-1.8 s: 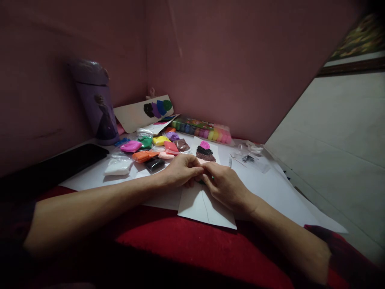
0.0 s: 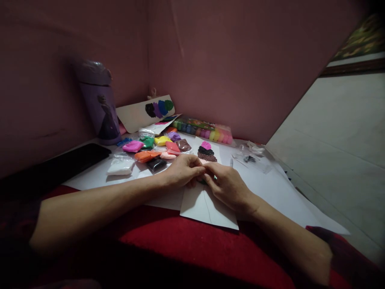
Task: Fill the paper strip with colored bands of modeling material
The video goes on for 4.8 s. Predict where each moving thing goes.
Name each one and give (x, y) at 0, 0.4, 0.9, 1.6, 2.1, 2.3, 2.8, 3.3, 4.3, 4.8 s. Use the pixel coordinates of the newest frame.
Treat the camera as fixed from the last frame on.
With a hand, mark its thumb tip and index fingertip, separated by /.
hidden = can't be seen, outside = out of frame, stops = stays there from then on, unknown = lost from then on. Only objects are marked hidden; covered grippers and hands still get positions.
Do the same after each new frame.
left hand: (207, 169)/(203, 172) (207, 166)/(202, 169) (205, 164)/(202, 168) (207, 165)/(204, 168) (207, 166)/(204, 171) (207, 165)/(203, 170) (210, 164)/(205, 171) (215, 164)/(207, 166) (209, 164)/(206, 165) (214, 163)/(208, 172)

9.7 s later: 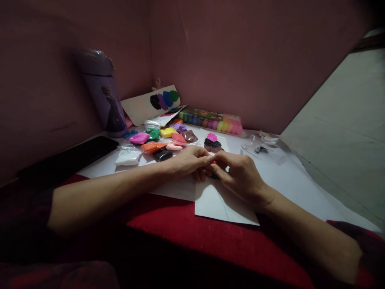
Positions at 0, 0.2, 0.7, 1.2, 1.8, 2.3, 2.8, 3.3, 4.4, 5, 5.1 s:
left hand: (223, 156)/(212, 169) (222, 156)/(213, 168) (221, 156)/(213, 168) (221, 156)/(213, 167) (221, 156)/(213, 167) (223, 157)/(213, 169) (225, 154)/(215, 166) (221, 154)/(212, 169) (219, 156)/(213, 169) (225, 163)/(216, 171) (227, 171)/(218, 172)

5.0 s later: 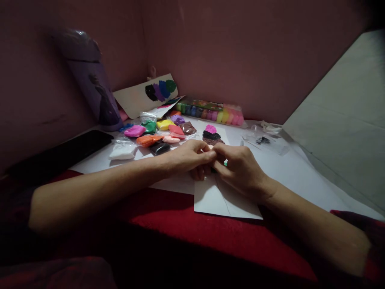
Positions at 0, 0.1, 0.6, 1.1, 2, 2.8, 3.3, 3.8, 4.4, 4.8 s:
small piece of orange clay: hidden (208, 156) (209, 153) (211, 150) (210, 143) stops
left hand: (225, 154)/(214, 164) (226, 163)/(217, 164) (219, 155)/(214, 159) (209, 145)/(207, 148) (216, 148)/(215, 148) (218, 142)/(215, 150) (217, 143)/(213, 150) (213, 144)/(211, 148) (205, 136)/(204, 140) (212, 141)/(210, 145)
right hand: (215, 160)/(213, 162) (214, 162)/(211, 163) (213, 157)/(210, 161) (210, 153)/(209, 154) (213, 148)/(211, 148) (214, 151)/(208, 147) (211, 152)/(208, 147) (212, 150)/(210, 148) (215, 147)/(213, 146) (213, 147)/(210, 147)

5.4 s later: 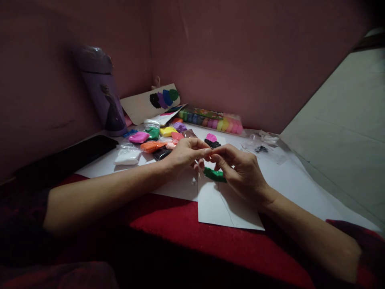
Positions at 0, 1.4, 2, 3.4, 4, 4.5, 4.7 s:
small piece of orange clay: (211, 154) (207, 161) (207, 162) (209, 163) stops
left hand: (214, 151)/(212, 153) (213, 157)/(212, 160) (212, 157)/(212, 160) (214, 160)/(213, 161) (215, 162)/(212, 162) stops
right hand: (214, 157)/(210, 156) (210, 163)/(209, 162) (212, 162)/(209, 162) (214, 159)/(211, 160) (212, 161)/(210, 163) stops

